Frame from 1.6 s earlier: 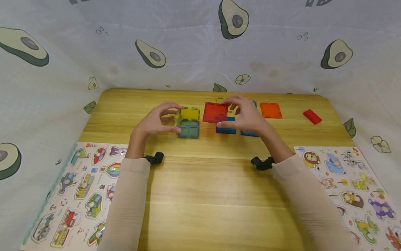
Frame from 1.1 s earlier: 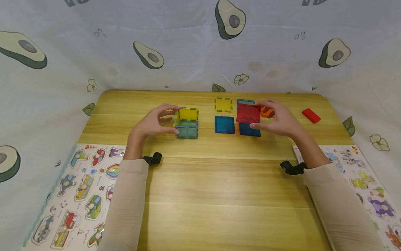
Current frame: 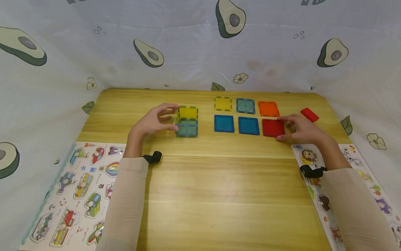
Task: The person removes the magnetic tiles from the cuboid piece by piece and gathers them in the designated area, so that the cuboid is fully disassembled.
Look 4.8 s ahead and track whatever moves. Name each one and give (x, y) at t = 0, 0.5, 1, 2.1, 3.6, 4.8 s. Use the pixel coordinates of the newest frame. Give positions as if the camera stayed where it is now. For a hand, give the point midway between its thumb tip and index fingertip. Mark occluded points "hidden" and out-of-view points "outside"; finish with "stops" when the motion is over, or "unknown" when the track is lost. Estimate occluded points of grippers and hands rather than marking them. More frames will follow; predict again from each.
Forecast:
light blue square magnetic tile: (187, 130) (187, 130) (187, 130) (187, 130) (186, 130) (214, 126)
right hand: (286, 129) (285, 120) (257, 114) (208, 122) (192, 127) (223, 119)

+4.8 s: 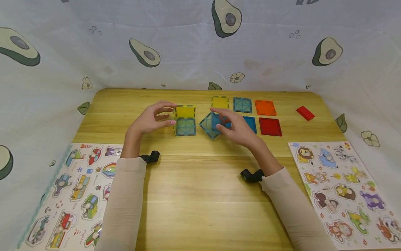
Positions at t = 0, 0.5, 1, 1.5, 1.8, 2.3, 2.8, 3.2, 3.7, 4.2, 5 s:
light blue square magnetic tile: (211, 125) (225, 136) (225, 143) stops
yellow square magnetic tile: (185, 112) (185, 112) (185, 112) (185, 112) (185, 112) (185, 112) (185, 112) (185, 112) (185, 112) (186, 112) (201, 110)
right hand: (220, 118) (235, 129) (238, 143) (236, 144) (235, 132) (217, 116) (206, 110) (199, 107) (192, 107) (189, 107) (210, 104)

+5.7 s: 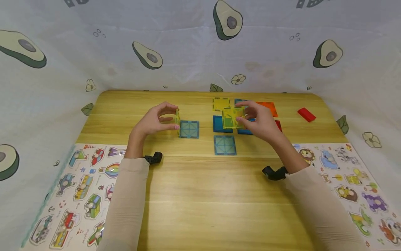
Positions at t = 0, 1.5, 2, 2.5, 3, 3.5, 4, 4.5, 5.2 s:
yellow square magnetic tile: (234, 119) (251, 146) stops
light blue square magnetic tile: (189, 129) (189, 129) (189, 129) (189, 129) (189, 129) (189, 129) (190, 130) (192, 128) (213, 129)
right hand: (244, 112) (261, 147) (251, 130) (222, 124) (203, 126) (195, 128) (194, 131) (197, 128) (217, 130)

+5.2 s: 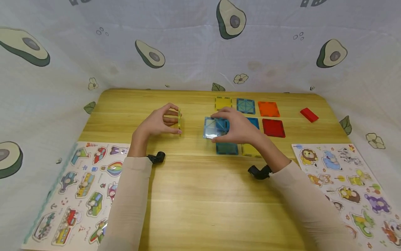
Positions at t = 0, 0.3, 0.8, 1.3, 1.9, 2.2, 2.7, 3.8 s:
light blue square magnetic tile: (215, 128) (232, 129) (261, 136) (276, 144) (279, 149) stops
yellow square magnetic tile: (179, 121) (179, 121) (180, 122) (180, 122) (180, 122) (181, 123) (189, 121) (231, 168)
right hand: (219, 130) (237, 131) (266, 138) (281, 146) (283, 151) stops

